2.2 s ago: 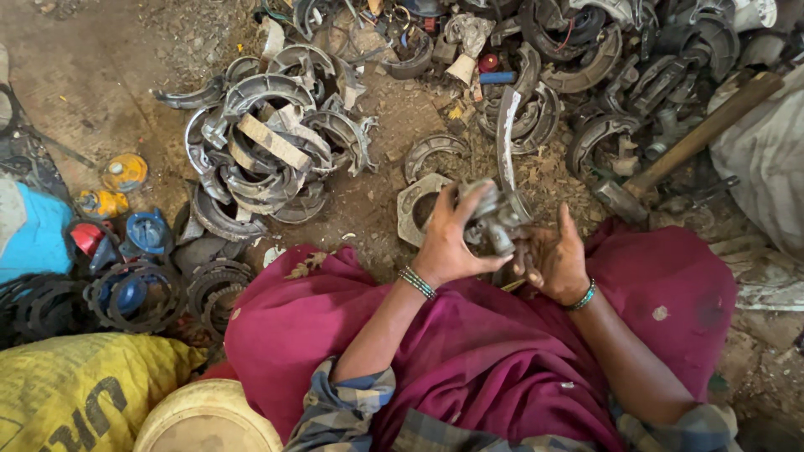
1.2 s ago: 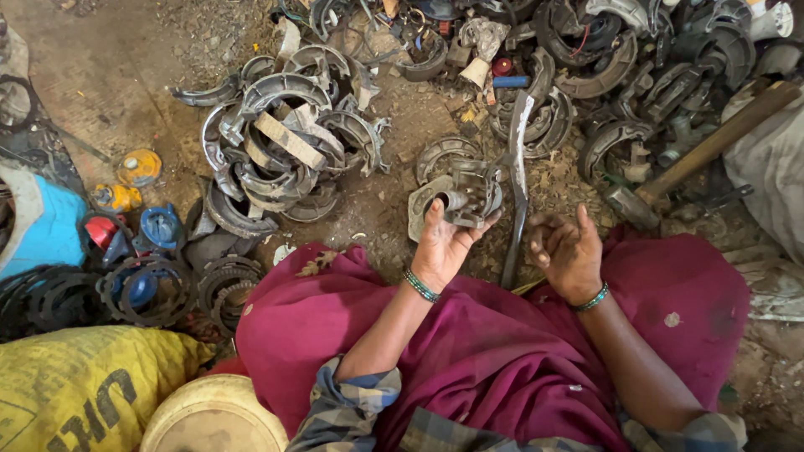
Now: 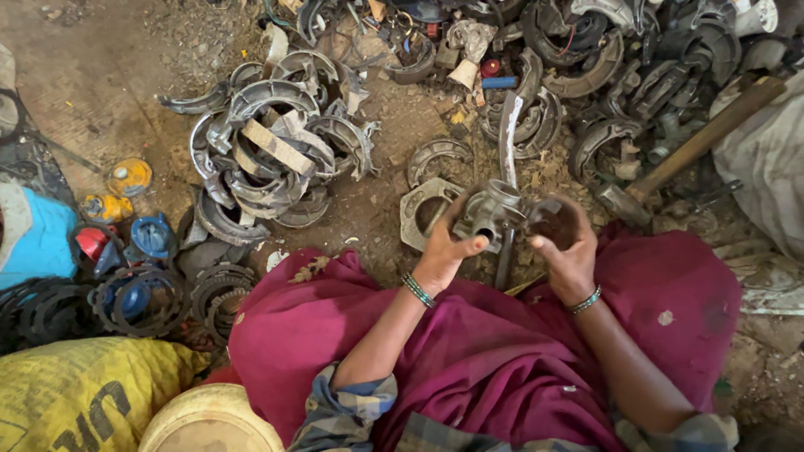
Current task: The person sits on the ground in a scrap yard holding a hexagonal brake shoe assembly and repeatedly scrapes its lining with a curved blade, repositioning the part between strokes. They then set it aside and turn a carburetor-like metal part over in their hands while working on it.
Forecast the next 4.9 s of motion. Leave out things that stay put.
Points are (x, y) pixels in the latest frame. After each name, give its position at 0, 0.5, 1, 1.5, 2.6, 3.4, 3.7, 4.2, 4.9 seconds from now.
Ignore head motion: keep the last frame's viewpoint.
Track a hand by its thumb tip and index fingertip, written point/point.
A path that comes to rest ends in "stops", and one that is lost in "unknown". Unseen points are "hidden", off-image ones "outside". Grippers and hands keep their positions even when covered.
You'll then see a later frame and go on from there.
grey metal carburetor: (491, 215) (496, 226) (505, 268) (515, 289) (524, 270) (501, 250) (508, 249) (520, 256) (478, 238)
left hand: (481, 242)/(478, 188) (493, 256)/(487, 198) (486, 334)/(496, 232) (492, 348)/(510, 278) (504, 342)/(520, 245) (480, 322)/(479, 201) (484, 320)/(493, 198) (494, 322)/(512, 207) (459, 286)/(459, 192)
right hand: (534, 238)/(552, 199) (525, 242)/(553, 217) (554, 294)/(567, 289) (569, 328)/(586, 327) (600, 279)/(600, 263) (564, 313)/(583, 299) (584, 297)/(596, 287) (606, 269)/(595, 256) (526, 311)/(540, 300)

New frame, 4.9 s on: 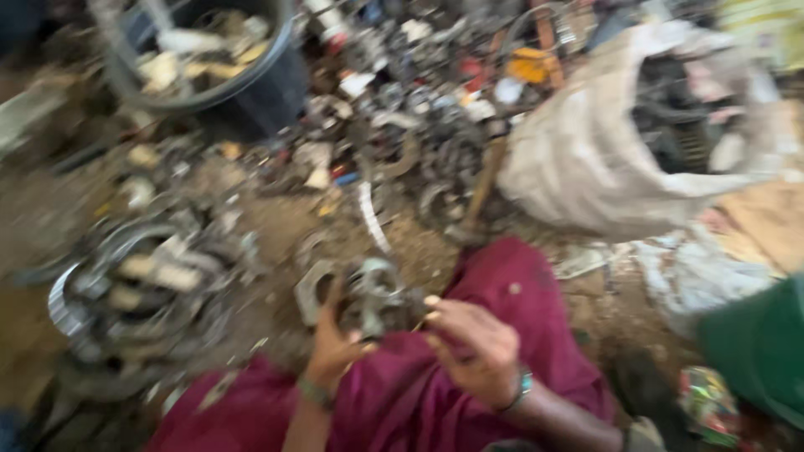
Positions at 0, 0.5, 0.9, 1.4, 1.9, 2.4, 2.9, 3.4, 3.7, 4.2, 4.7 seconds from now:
grey metal carburetor: (376, 295) (416, 298) (421, 295) (425, 286) (422, 283) (427, 283) (419, 297) (417, 298) (415, 289) (439, 291) (445, 299)
left hand: (377, 347)/(349, 270) (421, 367)/(392, 260) (427, 360)/(401, 252) (385, 300)/(417, 266) (370, 289)/(426, 275) (404, 294)/(424, 274) (398, 284)/(421, 285) (412, 297)/(416, 293) (445, 312)/(384, 272) (439, 321)/(460, 292) (447, 335)/(420, 269)
right hand: (434, 332)/(438, 316) (461, 360)/(479, 271) (452, 365)/(486, 247) (448, 335)/(452, 260) (447, 311)/(444, 264) (448, 300)/(443, 263) (429, 318)/(427, 276) (427, 320)/(425, 284) (452, 307)/(431, 272) (474, 289)/(444, 286) (480, 275)/(442, 275)

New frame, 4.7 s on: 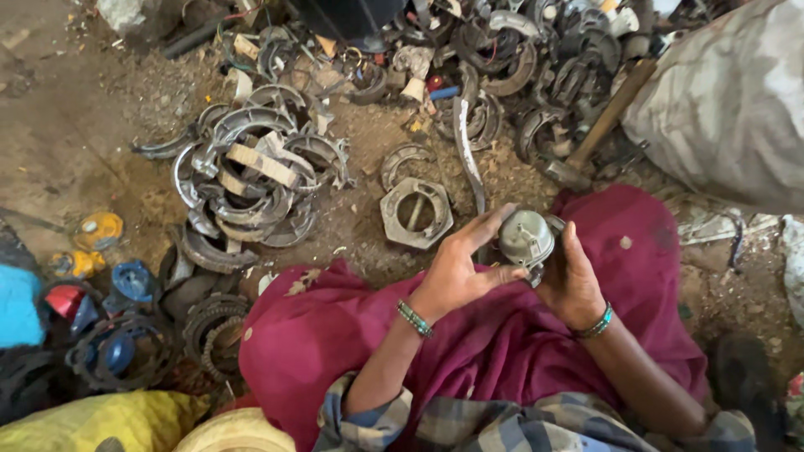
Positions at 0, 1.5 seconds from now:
grey metal carburetor: (528, 241) (537, 275)
left hand: (526, 278)/(509, 205) (528, 317)/(533, 253)
right hand: (572, 223)/(527, 216) (580, 278)/(535, 235)

